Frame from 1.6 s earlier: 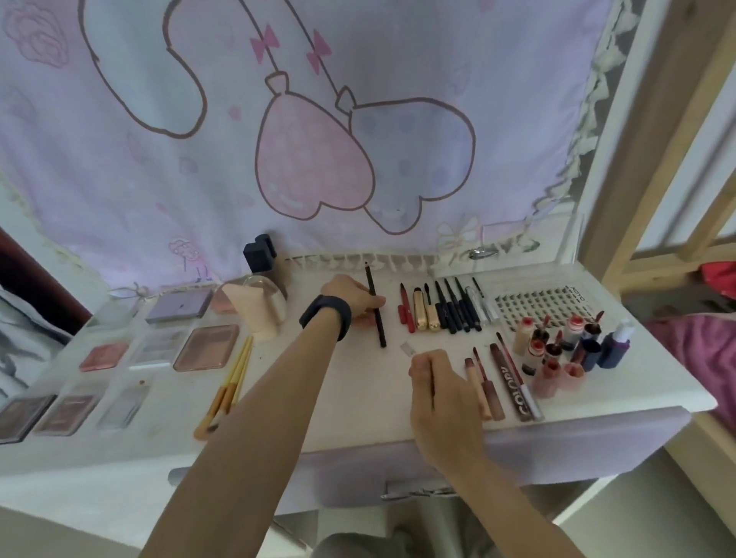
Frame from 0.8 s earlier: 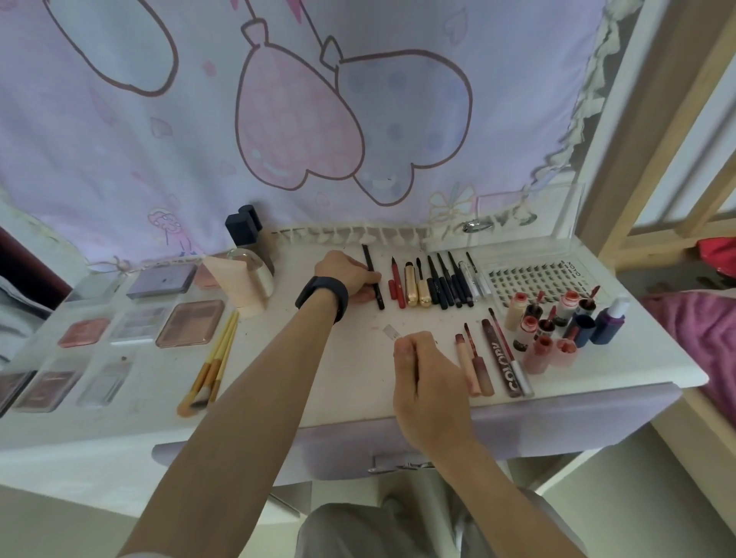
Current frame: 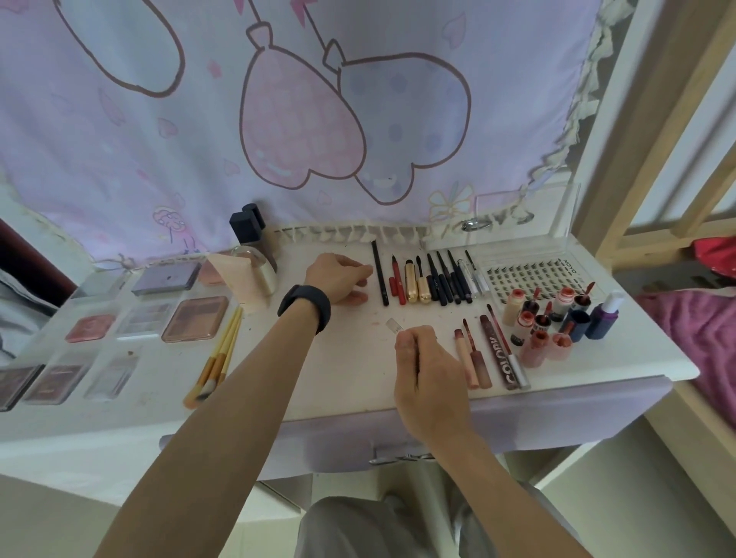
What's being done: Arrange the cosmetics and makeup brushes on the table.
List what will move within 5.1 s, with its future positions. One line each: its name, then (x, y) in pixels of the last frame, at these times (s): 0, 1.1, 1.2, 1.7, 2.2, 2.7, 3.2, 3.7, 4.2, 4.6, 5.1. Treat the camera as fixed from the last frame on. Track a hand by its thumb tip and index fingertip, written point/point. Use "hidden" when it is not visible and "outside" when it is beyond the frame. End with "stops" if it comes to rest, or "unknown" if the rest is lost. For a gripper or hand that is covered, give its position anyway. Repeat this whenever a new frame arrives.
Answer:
peach cosmetic tube: (240, 282) (240, 282) (240, 282) (240, 282) (240, 282) (240, 282) (240, 287) (240, 292) (305, 318) (385, 389) (428, 419)
peach tube cap: (255, 306) (255, 306) (255, 306) (255, 306) (255, 306) (255, 306) (251, 310) (247, 314) (355, 332) (439, 394) (438, 409)
left hand: (371, 265)/(365, 268) (366, 276)/(362, 281) (369, 276)/(364, 281) (378, 274)/(368, 280) (381, 272)/(369, 277) (375, 269)/(367, 276) (245, 274)/(220, 245) (229, 277)/(220, 274) (258, 319)/(260, 317) (352, 395)/(333, 382) (408, 447)/(409, 405)
right hand: (404, 335)/(398, 351) (374, 366)/(375, 354) (371, 369)/(374, 359) (365, 372)/(370, 353) (366, 372)/(369, 352) (365, 371)/(368, 353) (367, 371)/(370, 353) (366, 373)/(370, 355) (392, 342)/(372, 331) (435, 386)/(429, 412) (451, 409)/(438, 433)

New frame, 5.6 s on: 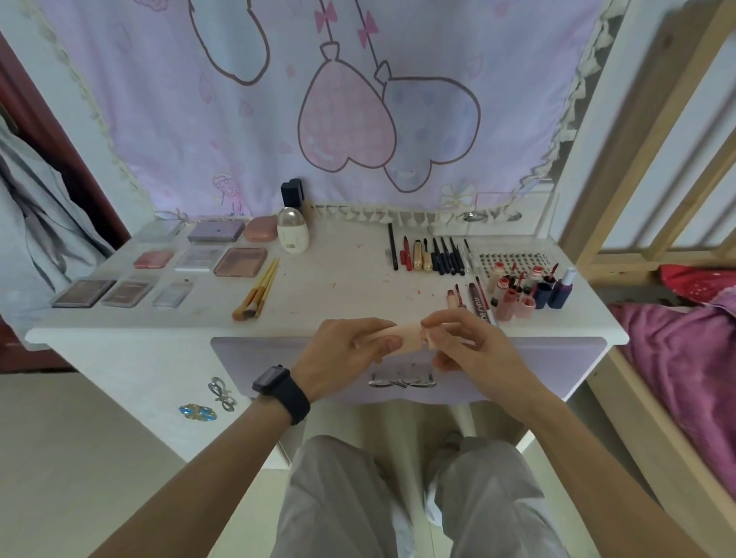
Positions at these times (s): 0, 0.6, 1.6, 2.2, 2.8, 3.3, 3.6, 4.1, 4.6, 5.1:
peach cosmetic tube: (403, 338) (376, 340) (361, 241) (360, 234) (356, 232) stops
peach tube cap: (428, 337) (420, 323) (389, 267) (389, 235) (375, 227) stops
left hand: (397, 339)/(398, 327) (374, 328)/(377, 332) (359, 234)/(346, 226) (354, 241)/(357, 228) (352, 241)/(351, 227) (351, 241)/(349, 227) (351, 242)/(349, 228) (343, 253)/(346, 237) (289, 255)/(287, 234) (298, 227)/(288, 203)
right hand: (432, 329)/(424, 321) (415, 333)/(413, 317) (386, 271)/(394, 262) (384, 242)/(388, 236) (385, 223)/(385, 224) (387, 224)/(385, 227) (386, 226)/(385, 228) (375, 245)/(377, 231) (366, 307)/(372, 297) (368, 308)/(372, 298)

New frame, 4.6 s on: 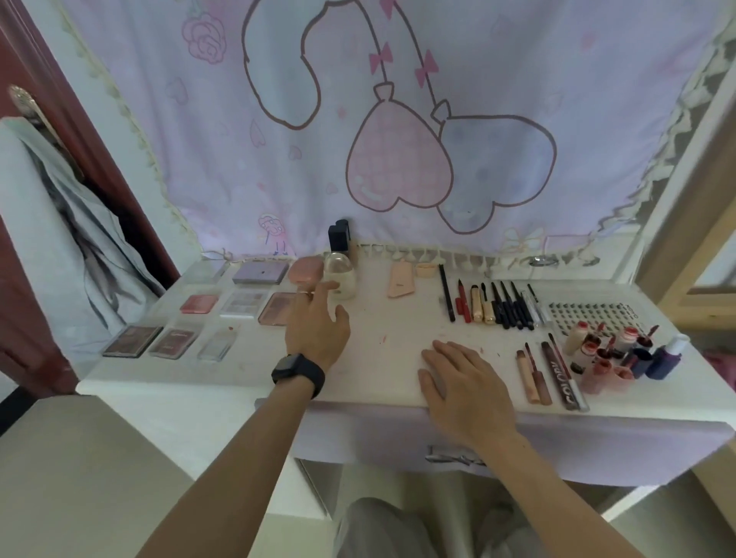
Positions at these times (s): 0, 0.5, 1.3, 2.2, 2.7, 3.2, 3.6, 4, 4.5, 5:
cream white oval bottle: (340, 282) (342, 281) (413, 316) (472, 399) (469, 405) (467, 406) (447, 397) (438, 395) (413, 355) (402, 294)
clear domed bottle cap: (338, 263) (339, 266) (376, 302) (448, 364) (500, 409) (506, 409) (485, 395) (482, 400) (499, 351) (456, 283)
left hand: (337, 308)/(335, 284) (346, 274)/(336, 249) (390, 298)/(393, 291) (490, 374)/(490, 356) (472, 356)/(477, 381) (492, 370)/(461, 405) (464, 363)/(432, 393) (458, 360)/(427, 389) (419, 342)/(422, 350) (408, 298)/(395, 284)
right hand: (425, 372)/(427, 355) (426, 372)/(428, 356) (453, 345)/(440, 332) (499, 350)/(506, 401) (503, 381)/(511, 420) (517, 383)/(508, 412) (488, 388)/(475, 359) (478, 394)/(469, 378) (487, 373)/(490, 332) (455, 293)/(453, 275)

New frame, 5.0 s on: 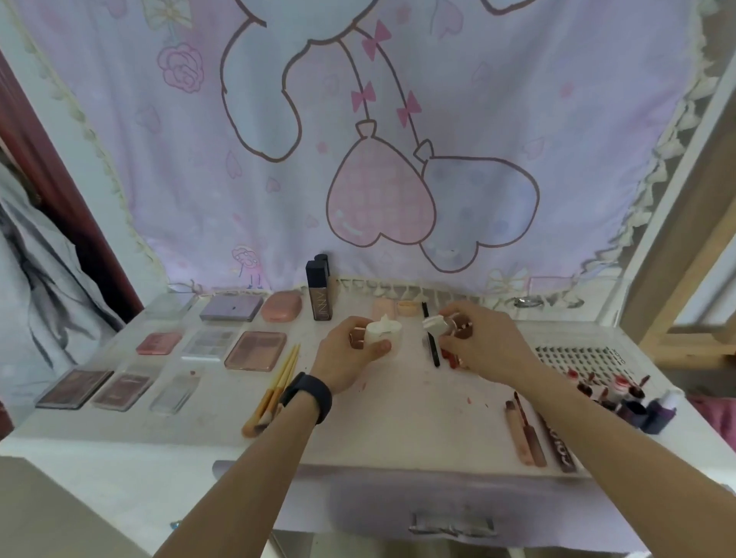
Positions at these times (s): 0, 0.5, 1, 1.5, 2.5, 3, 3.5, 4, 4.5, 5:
clear domed bottle cap: (440, 326) (410, 316) (410, 323) stops
square brown foundation bottle: (321, 304) (321, 304) (321, 304) (321, 304) (321, 304) (321, 304) (319, 308) (316, 313) (417, 416) (446, 456)
square black cap: (316, 274) (316, 274) (316, 274) (316, 274) (316, 274) (316, 274) (317, 277) (292, 284) (397, 367) (483, 431)
left hand: (389, 341)/(376, 325) (377, 337)/(373, 318) (376, 336)/(371, 315) (377, 341)/(371, 317) (365, 346)/(359, 319) (344, 365)/(341, 336) (325, 291)/(311, 255) (301, 289)/(279, 276) (409, 386)/(390, 366) (479, 460)/(470, 433)
right hand: (439, 337)/(437, 318) (414, 316)/(410, 305) (419, 319)/(411, 311) (420, 321)/(414, 319) (422, 343)/(416, 330) (390, 440)/(389, 399) (392, 441)/(391, 410) (391, 440)/(389, 404) (412, 459)/(423, 433) (491, 491)/(474, 471)

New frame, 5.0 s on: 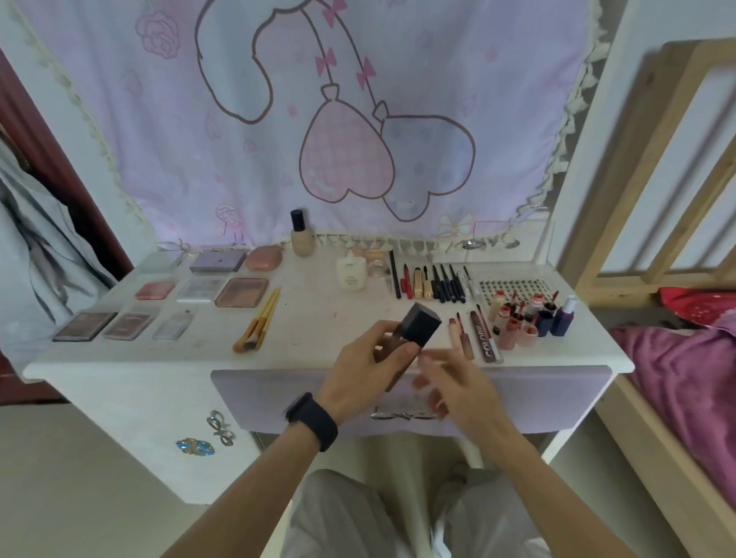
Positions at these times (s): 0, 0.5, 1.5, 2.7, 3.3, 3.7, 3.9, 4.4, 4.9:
square brown foundation bottle: (394, 352) (404, 361) (357, 346) (349, 292) stops
square black cap: (419, 326) (436, 354) (461, 320) (390, 292) (381, 297) stops
left hand: (413, 343)/(410, 329) (430, 364)/(409, 350) (368, 330)/(370, 322) (352, 301)/(348, 284) (348, 303)/(346, 291) (349, 302)/(344, 291) (350, 303)/(343, 293) (312, 284)/(303, 262) (309, 235)/(279, 217)
right hand: (419, 359)/(413, 356) (439, 329)/(436, 372) (476, 304)/(442, 316) (392, 298)/(390, 274) (387, 302)/(380, 282) (387, 304)/(378, 279) (389, 306)/(386, 273) (355, 336)/(361, 321) (354, 338)/(359, 325)

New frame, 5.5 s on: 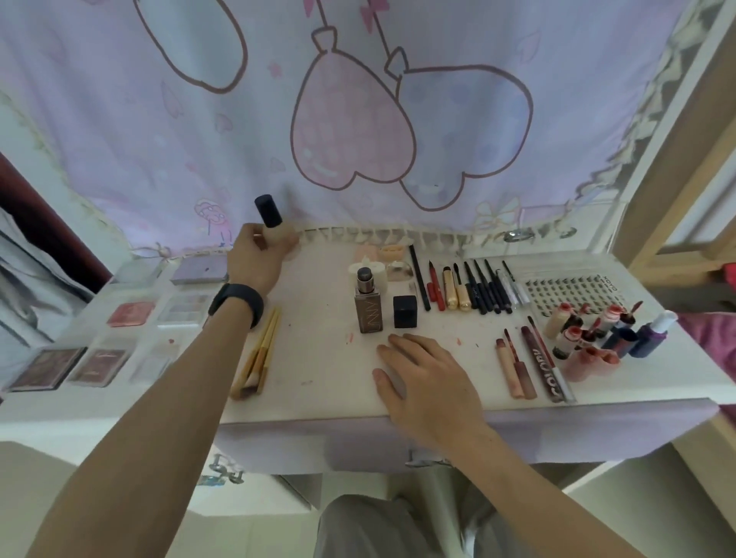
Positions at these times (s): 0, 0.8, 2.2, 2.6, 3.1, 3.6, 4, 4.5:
round beige foundation bottle: (279, 237) (406, 463) (442, 468) (440, 463) (439, 464) (419, 444) (410, 432) (401, 419)
round black applicator cap: (268, 211) (457, 468) (493, 491) (500, 494) (498, 484) (500, 453) (513, 441) (535, 429)
left hand: (293, 231)/(273, 233) (437, 494)/(422, 439) (428, 421)/(427, 455) (424, 415)/(418, 442) (425, 416)/(427, 445) (407, 406)/(413, 446) (398, 401)/(406, 429) (389, 394)/(408, 410)
right hand: (381, 369)/(384, 348) (461, 432)/(449, 451) (495, 474)/(490, 444) (495, 498)/(482, 450) (479, 485)/(464, 441) (491, 465)/(474, 434) (503, 454)/(488, 420) (518, 440)/(515, 411)

